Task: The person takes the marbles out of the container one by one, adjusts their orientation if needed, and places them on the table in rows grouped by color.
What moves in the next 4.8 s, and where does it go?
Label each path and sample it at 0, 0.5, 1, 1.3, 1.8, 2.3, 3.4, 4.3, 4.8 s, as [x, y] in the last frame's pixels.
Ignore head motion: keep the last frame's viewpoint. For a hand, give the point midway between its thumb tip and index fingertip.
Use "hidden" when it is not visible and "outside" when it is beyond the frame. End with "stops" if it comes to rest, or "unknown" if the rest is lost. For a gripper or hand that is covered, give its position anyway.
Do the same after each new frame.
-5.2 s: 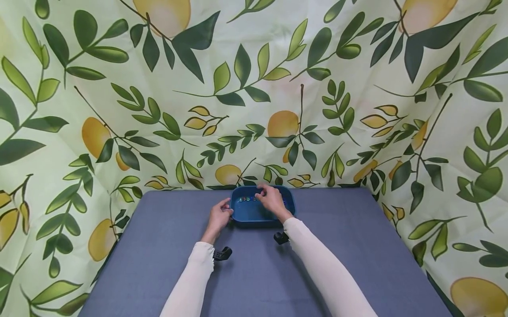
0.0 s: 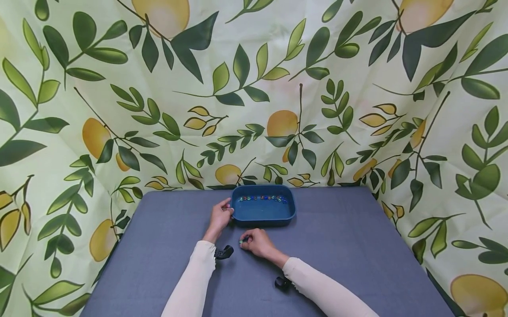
right hand: [242, 246] [242, 245] [246, 238] [252, 226] [258, 204] [252, 194] [246, 191] [248, 198] [250, 201]

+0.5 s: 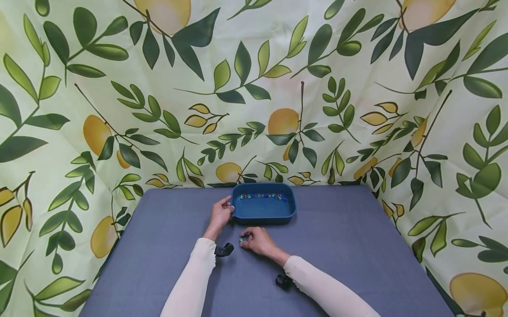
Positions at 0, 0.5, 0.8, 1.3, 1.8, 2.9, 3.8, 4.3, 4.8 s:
right hand: [242, 243] [246, 236] [253, 224] [258, 203] [253, 192] [247, 189] [248, 196] stops

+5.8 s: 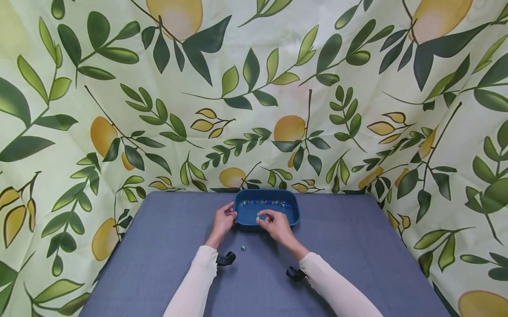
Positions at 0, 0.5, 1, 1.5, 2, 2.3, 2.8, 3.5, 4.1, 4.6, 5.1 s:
green glass marble: [258, 218] [255, 237] [255, 245] stops
right hand: [259, 220] [256, 239] [256, 249] [255, 250] [255, 250] [260, 243] [262, 211] [246, 199] [245, 203] stops

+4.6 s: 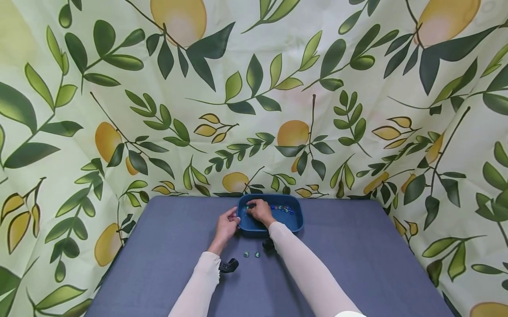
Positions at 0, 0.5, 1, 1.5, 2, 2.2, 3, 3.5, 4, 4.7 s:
green glass marble: [248, 209] [249, 210] [252, 208] [261, 207] [268, 220] [269, 227] [266, 251] stops
right hand: [248, 209] [249, 210] [252, 208] [262, 210] [269, 222] [270, 230] [267, 255] [269, 257] [269, 258] [278, 251]

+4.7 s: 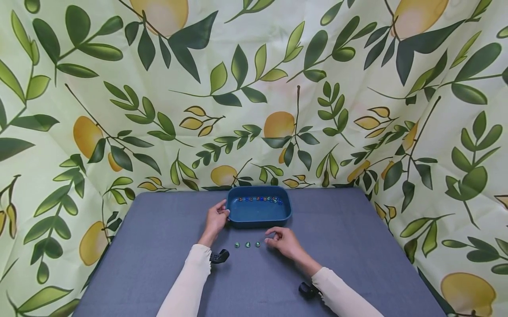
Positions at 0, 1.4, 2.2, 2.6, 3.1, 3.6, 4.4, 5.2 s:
right hand: [267, 241] [270, 237] [271, 207] [267, 192] [260, 192] [258, 196] [259, 201] [259, 203]

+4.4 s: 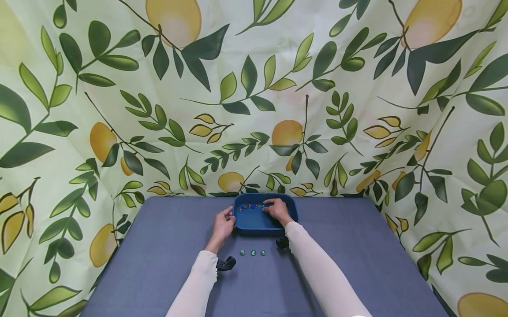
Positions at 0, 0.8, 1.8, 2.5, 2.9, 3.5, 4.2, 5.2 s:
green glass marble: [264, 209] [264, 209] [270, 208] [272, 227] [274, 241] [275, 251] stops
right hand: [265, 208] [266, 210] [272, 209] [274, 229] [276, 243] [277, 253] [276, 256] [292, 223]

